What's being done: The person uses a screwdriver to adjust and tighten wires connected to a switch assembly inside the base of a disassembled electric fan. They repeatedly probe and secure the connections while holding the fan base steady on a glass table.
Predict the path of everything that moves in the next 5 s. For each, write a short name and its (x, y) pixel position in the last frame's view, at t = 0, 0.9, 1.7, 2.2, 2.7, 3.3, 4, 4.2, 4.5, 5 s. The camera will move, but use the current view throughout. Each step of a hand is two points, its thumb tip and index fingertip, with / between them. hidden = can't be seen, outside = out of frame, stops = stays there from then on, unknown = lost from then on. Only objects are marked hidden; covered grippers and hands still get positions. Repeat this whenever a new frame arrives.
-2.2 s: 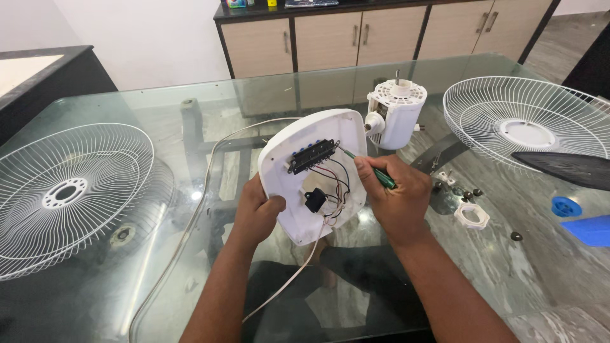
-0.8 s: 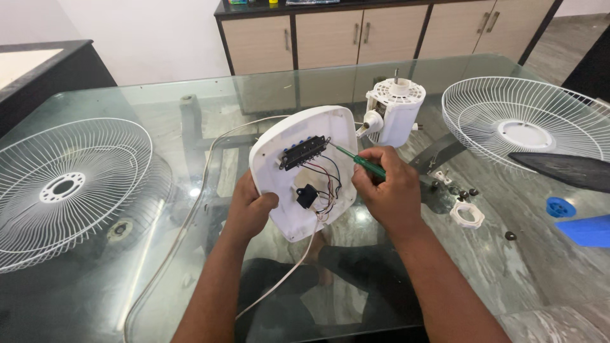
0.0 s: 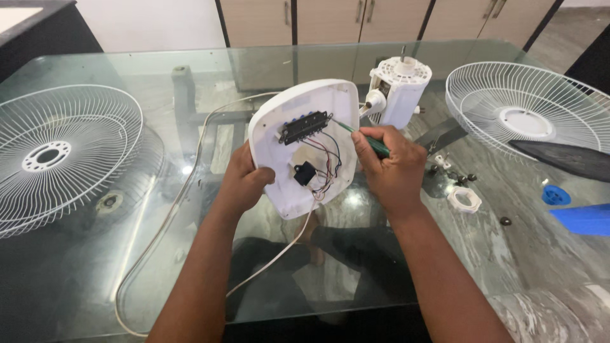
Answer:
white plastic fan base with stand: (304, 147) (301, 148) (302, 149) (313, 164) (309, 167) (319, 147) (317, 156) (318, 160) (320, 163) (315, 160)
green-handled screwdriver: (363, 137) (363, 140) (420, 123) hidden hidden (345, 122) (348, 140) (364, 164) (358, 154) (347, 154)
left hand: (269, 178)/(275, 152) (266, 178)/(272, 162) (265, 176)/(276, 144) (275, 170)/(284, 139) (269, 172)/(279, 138) (278, 155)/(289, 140) (271, 176)/(286, 145) (269, 177)/(285, 148) (274, 172)/(287, 153) (310, 173)/(299, 149)
right hand: (353, 136)/(361, 134) (355, 141)/(361, 135) (404, 125)/(401, 109) (351, 142)/(344, 138) (353, 151)/(342, 139) (349, 160)/(344, 140) (366, 176)/(341, 139) (366, 175)/(346, 146) (352, 169)/(352, 142) (333, 168)/(344, 140)

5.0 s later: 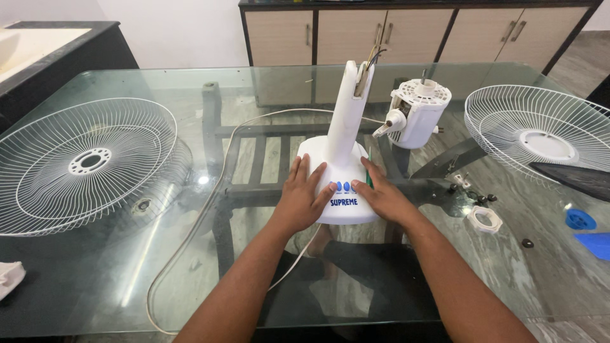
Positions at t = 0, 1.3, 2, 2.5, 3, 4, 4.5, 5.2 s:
left hand: (334, 187)/(324, 165) (334, 183)/(304, 158) (331, 182)/(300, 160) (330, 180)/(296, 160) (332, 182)/(288, 156) stops
right hand: (356, 183)/(366, 158) (344, 186)/(366, 162) (357, 184)/(362, 162) (347, 184)/(362, 161) (349, 178)/(363, 159) (350, 185)/(361, 158) (346, 185)/(364, 158) (356, 173)/(360, 157)

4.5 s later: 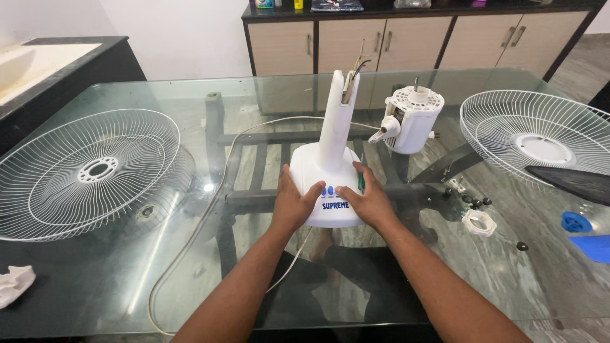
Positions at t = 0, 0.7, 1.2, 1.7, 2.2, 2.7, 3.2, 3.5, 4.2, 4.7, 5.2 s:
green-handled screwdriver: (361, 176) (356, 176) (360, 176) (359, 178) (362, 174) (359, 174) (360, 176) (360, 176) (370, 169) (385, 162) (389, 156)
left hand: (322, 185)/(283, 166) (321, 188)/(281, 165) (317, 184)/(287, 164) (321, 186)/(287, 165) (319, 181)/(287, 164) (321, 185)/(288, 165) (323, 187)/(288, 165) (324, 185)/(291, 164) (300, 187)/(309, 167) (300, 200)/(312, 167) (290, 173)/(296, 158)
right hand: (338, 190)/(356, 164) (347, 178)/(353, 163) (344, 186)/(355, 164) (332, 190)/(356, 166) (348, 185)/(356, 163) (345, 185)/(354, 163) (337, 188)/(355, 165) (334, 190)/(358, 166) (360, 177)/(369, 161) (368, 174)/(381, 156) (388, 159)/(385, 146)

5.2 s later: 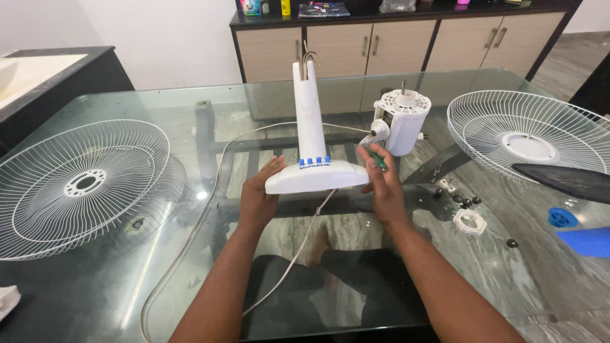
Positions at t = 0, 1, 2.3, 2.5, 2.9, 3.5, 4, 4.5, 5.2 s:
white plastic fan base with stand: (316, 171) (307, 164) (322, 162) (322, 160) (320, 159) (315, 158) stops
green-handled screwdriver: (376, 157) (367, 161) (386, 159) (329, 190) (331, 189) stops
left hand: (278, 178)/(284, 163) (273, 168)/(272, 167) (305, 191)/(298, 179) (306, 192)/(295, 172) (306, 191)/(298, 173) (306, 188)/(296, 171) (306, 188)/(295, 169) (309, 190)/(296, 171) (295, 186)/(289, 172)
right hand: (374, 160)/(372, 147) (347, 176)/(359, 149) (372, 164)/(368, 156) (330, 188)/(323, 170) (322, 189)/(326, 177) (321, 186)/(325, 179) (321, 187)/(325, 180) (325, 185)/(329, 184) (326, 184)/(330, 183)

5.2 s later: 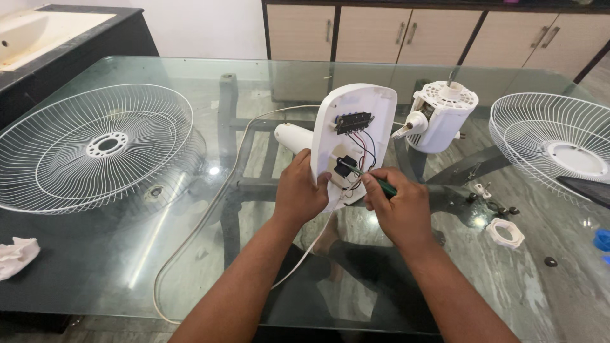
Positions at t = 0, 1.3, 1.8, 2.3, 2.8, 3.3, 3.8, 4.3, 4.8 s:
green-handled screwdriver: (372, 179) (379, 184) (377, 184) (376, 183) (368, 181) (359, 178) (369, 180) (369, 180) (374, 186)
right hand: (365, 178)/(368, 176) (370, 179)/(377, 175) (367, 179)/(373, 176) (368, 177)/(373, 176) (363, 185)/(370, 177) (362, 190)/(365, 179) (363, 179)/(368, 175) (362, 182)/(366, 173) (364, 185)/(369, 176)

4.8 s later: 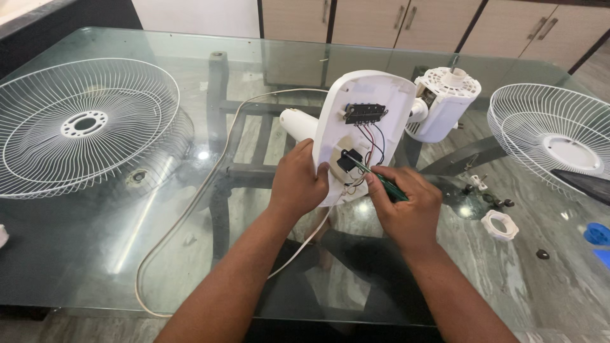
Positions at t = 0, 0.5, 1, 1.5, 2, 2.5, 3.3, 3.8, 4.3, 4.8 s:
green-handled screwdriver: (378, 178) (377, 175) (363, 166) (361, 165) (372, 167) (373, 166) (369, 166) (369, 168) (361, 164) (361, 164)
right hand: (368, 176)/(374, 167) (369, 171)/(373, 168) (367, 177)/(369, 166) (367, 172)/(369, 164) (365, 168)/(368, 161) (367, 167)/(370, 161) (366, 163)/(372, 164) (361, 168)/(371, 167) (369, 161)/(368, 181) (362, 168)/(371, 173)

